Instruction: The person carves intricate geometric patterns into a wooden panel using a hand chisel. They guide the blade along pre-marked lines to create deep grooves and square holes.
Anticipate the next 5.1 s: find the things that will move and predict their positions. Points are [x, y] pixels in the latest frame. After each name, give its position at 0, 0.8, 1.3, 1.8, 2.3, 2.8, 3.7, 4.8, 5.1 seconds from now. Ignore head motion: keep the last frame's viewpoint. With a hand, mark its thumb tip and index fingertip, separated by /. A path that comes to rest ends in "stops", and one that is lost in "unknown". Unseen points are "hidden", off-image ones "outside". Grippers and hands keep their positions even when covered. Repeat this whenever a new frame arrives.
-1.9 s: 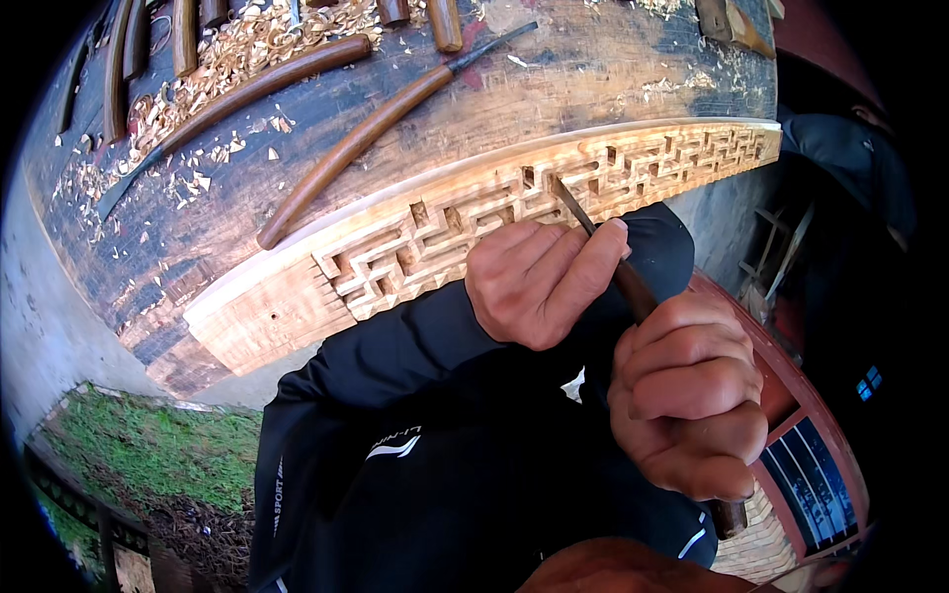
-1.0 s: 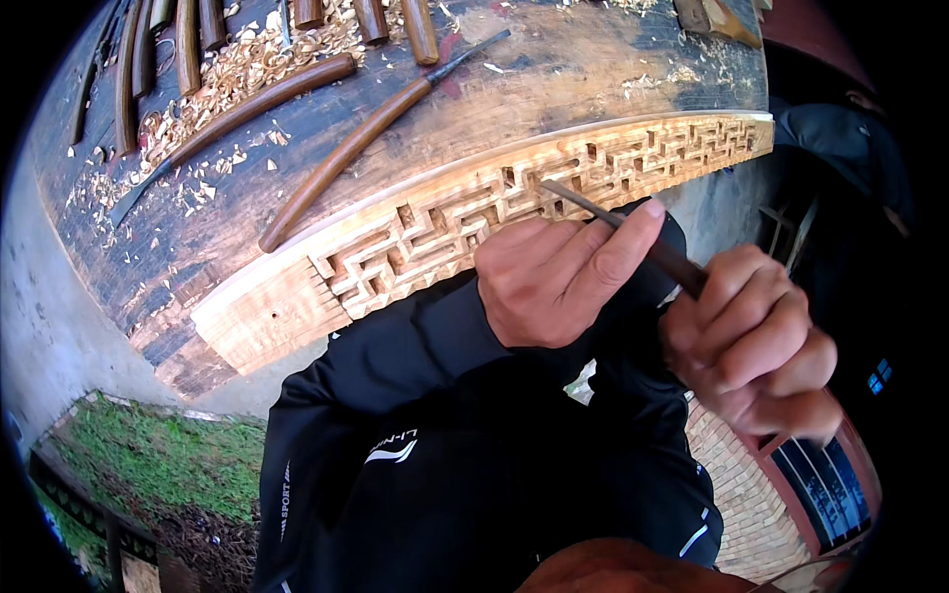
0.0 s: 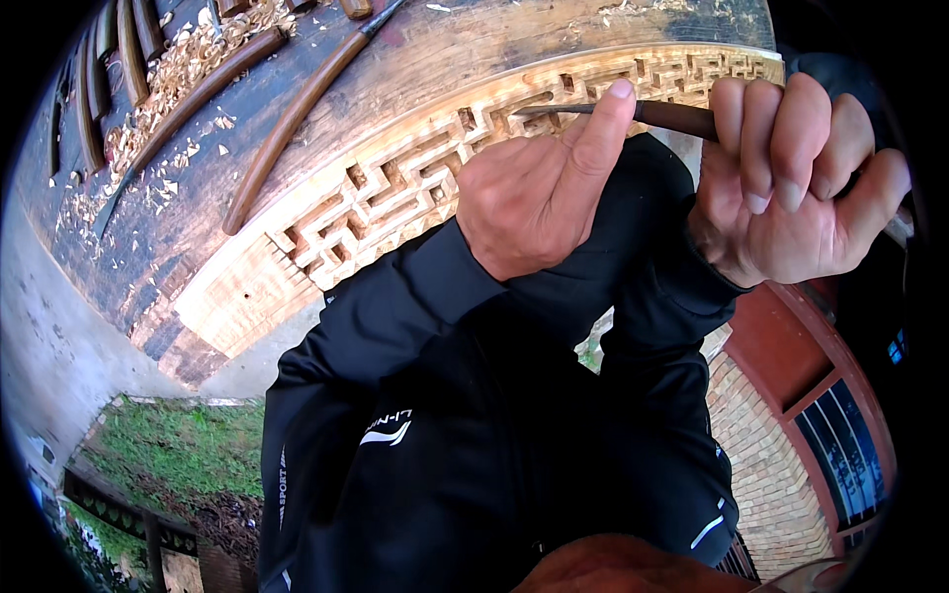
chisel with dark brown handle and dark tapered blade: [685, 120] [662, 131] [692, 148] [676, 140] [649, 143] [691, 165] [662, 163] [702, 204] [714, 222]
left hand: [592, 139]/[622, 83] [589, 146]/[602, 83] [595, 156]/[620, 91] [595, 156]/[604, 89] [595, 155]/[593, 90] [599, 164]/[632, 107] [596, 159]/[619, 103] [569, 224]/[621, 189] [536, 228]/[571, 211]

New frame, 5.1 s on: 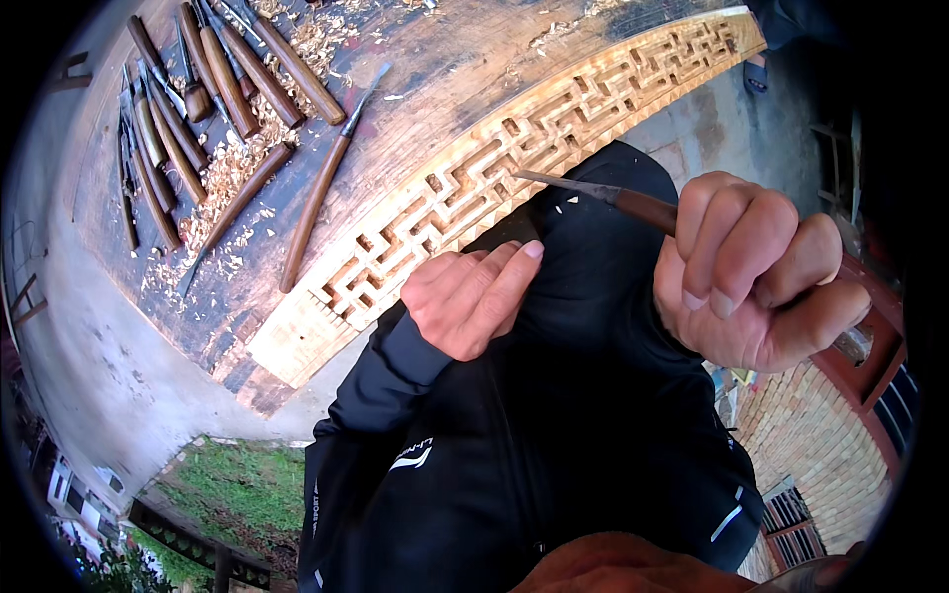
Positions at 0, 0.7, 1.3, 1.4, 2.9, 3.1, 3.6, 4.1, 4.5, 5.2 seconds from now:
chisel with dark brown handle and dark tapered blade: [652, 212] [576, 307] [554, 309] [552, 305] [552, 279] [553, 273] [555, 243] [555, 283] [544, 295] [542, 294]
left hand: [521, 260]/[532, 239] [537, 267]/[557, 238] [554, 265]/[548, 232] [556, 267]/[546, 234] [549, 246]/[544, 223] [551, 245]/[544, 221] [558, 235]/[548, 205] [559, 254]/[546, 233] [559, 258]/[540, 238] [552, 258]/[539, 232]
right hand: [850, 333]/[760, 315] [610, 534]/[607, 437] [548, 529]/[583, 426] [544, 526]/[582, 423] [552, 496]/[580, 399] [567, 487]/[581, 392] [658, 405]/[605, 343] [563, 476]/[579, 387] [519, 501]/[566, 413] [520, 495]/[558, 409]

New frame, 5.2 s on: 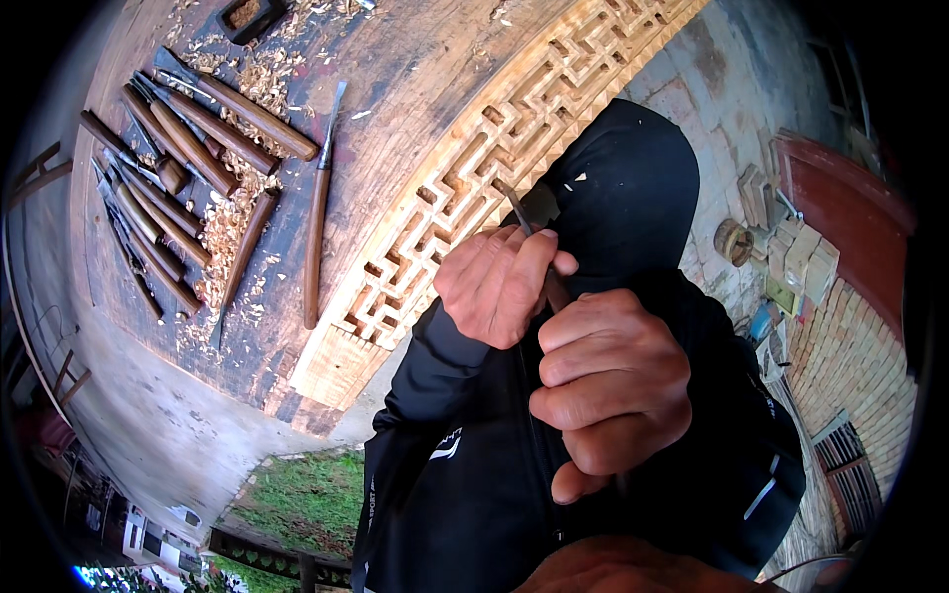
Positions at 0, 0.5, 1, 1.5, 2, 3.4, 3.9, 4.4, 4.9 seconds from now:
chisel with dark brown handle and dark tapered blade: [559, 295] [559, 294] [571, 250] [594, 232] [573, 208] [601, 266] [574, 255] [566, 248] [564, 234]
left hand: [568, 244]/[547, 224] [569, 244]/[547, 224] [558, 223]/[556, 185] [557, 209]/[552, 168] [562, 202]/[538, 164] [575, 231]/[571, 198] [568, 225]/[554, 190] [561, 221]/[549, 184] [565, 204]/[548, 184]
right hand: [555, 510]/[591, 414] [555, 510]/[593, 414] [649, 482]/[627, 372] [786, 433]/[699, 347] [789, 305]/[677, 308] [719, 503]/[665, 391] [654, 489]/[631, 368] [666, 487]/[623, 366] [656, 445]/[620, 338]

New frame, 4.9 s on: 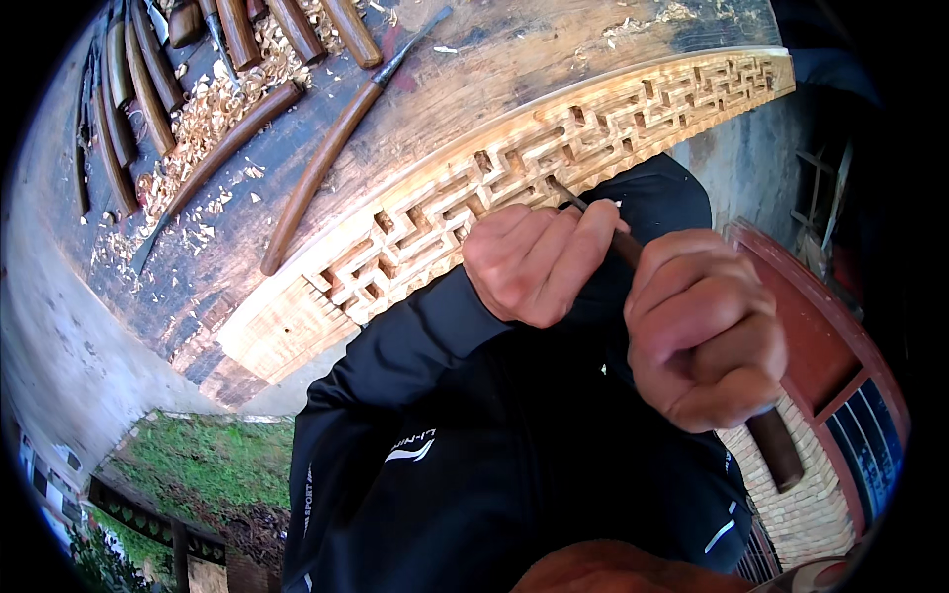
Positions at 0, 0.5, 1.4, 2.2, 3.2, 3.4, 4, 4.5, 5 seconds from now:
chisel with dark brown handle and dark tapered blade: [630, 252] [627, 288] [628, 290] [630, 237] [586, 305] [598, 289] [639, 300] [646, 309] [637, 292]
left hand: [599, 224]/[603, 201] [598, 244]/[605, 225] [599, 240]/[608, 223] [585, 216]/[599, 194] [584, 250]/[581, 234] [584, 239]/[586, 228] [562, 212]/[569, 182] [576, 267]/[637, 249] [572, 254]/[615, 232]
right hand: [733, 441]/[678, 357] [682, 496]/[656, 403] [685, 487]/[654, 401] [777, 371]/[690, 336] [597, 504]/[606, 410] [606, 485]/[614, 400] [668, 332]/[640, 303] [668, 501]/[665, 415] [711, 473]/[675, 390]

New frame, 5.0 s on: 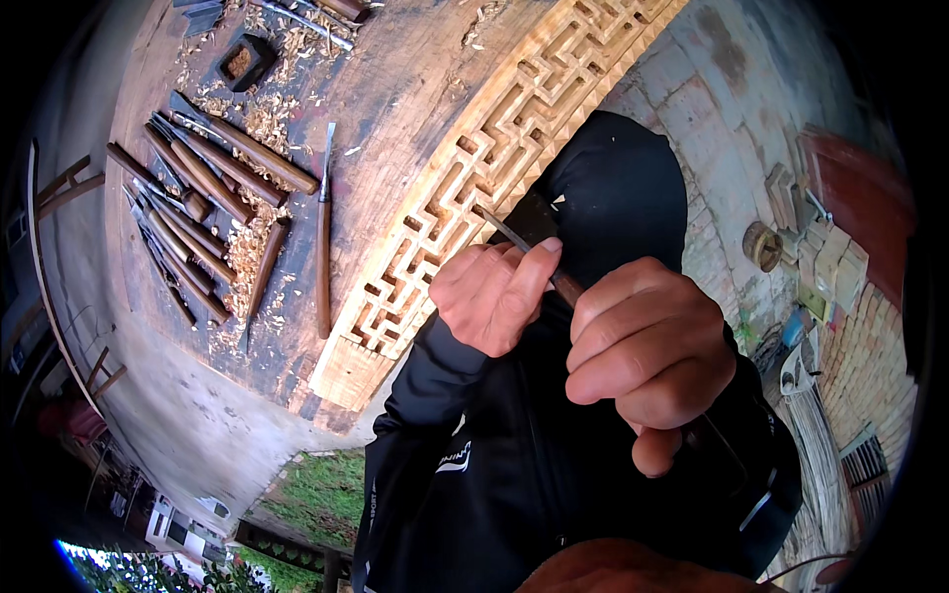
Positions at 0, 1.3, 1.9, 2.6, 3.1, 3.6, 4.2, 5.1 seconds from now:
chisel with dark brown handle and dark tapered blade: [571, 291] [549, 269] [546, 265] [560, 267] [535, 262] [576, 326] [429, 92] [424, 80]
left hand: [541, 260]/[551, 232] [542, 254]/[530, 222] [536, 259]/[533, 220] [549, 251]/[535, 222] [535, 239]/[522, 212] [548, 272]/[560, 254] [327, 253]/[299, 246] [329, 279]/[312, 276]
right hand: [652, 496]/[631, 392] [610, 510]/[598, 380] [574, 462]/[579, 370] [610, 476]/[627, 368] [477, 456]/[526, 373] [574, 519]/[598, 435] [395, 116]/[406, 90] [423, 257]/[373, 257]

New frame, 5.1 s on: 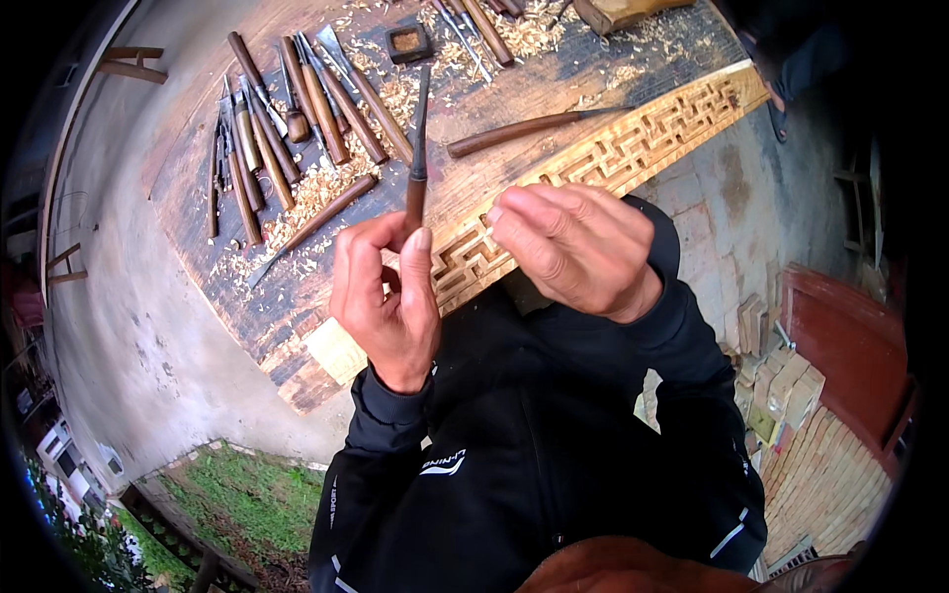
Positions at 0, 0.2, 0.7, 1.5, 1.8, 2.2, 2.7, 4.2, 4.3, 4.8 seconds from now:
chisel with reddish-brown handle and narrow flat steel blade: [415, 200] [450, 200] [511, 42] [597, 334] [611, 314] [601, 291] [596, 281] [578, 278] [585, 281] [586, 274]
left hand: [415, 227]/[403, 218] [452, 222]/[456, 207] [460, 219]/[467, 201] [563, 301]/[561, 265] [579, 298]/[588, 260] [568, 289]/[588, 249] [572, 283]/[585, 244] [579, 272]/[571, 248] [578, 274]/[575, 248] [573, 272]/[579, 244]
right hand: [513, 228]/[494, 206] [485, 258]/[448, 221] [480, 53]/[463, 40] [588, 364]/[604, 337] [638, 410]/[640, 347] [685, 423]/[632, 357] [677, 398]/[629, 344] [602, 396]/[608, 348] [618, 393]/[615, 353] [630, 366]/[623, 344]

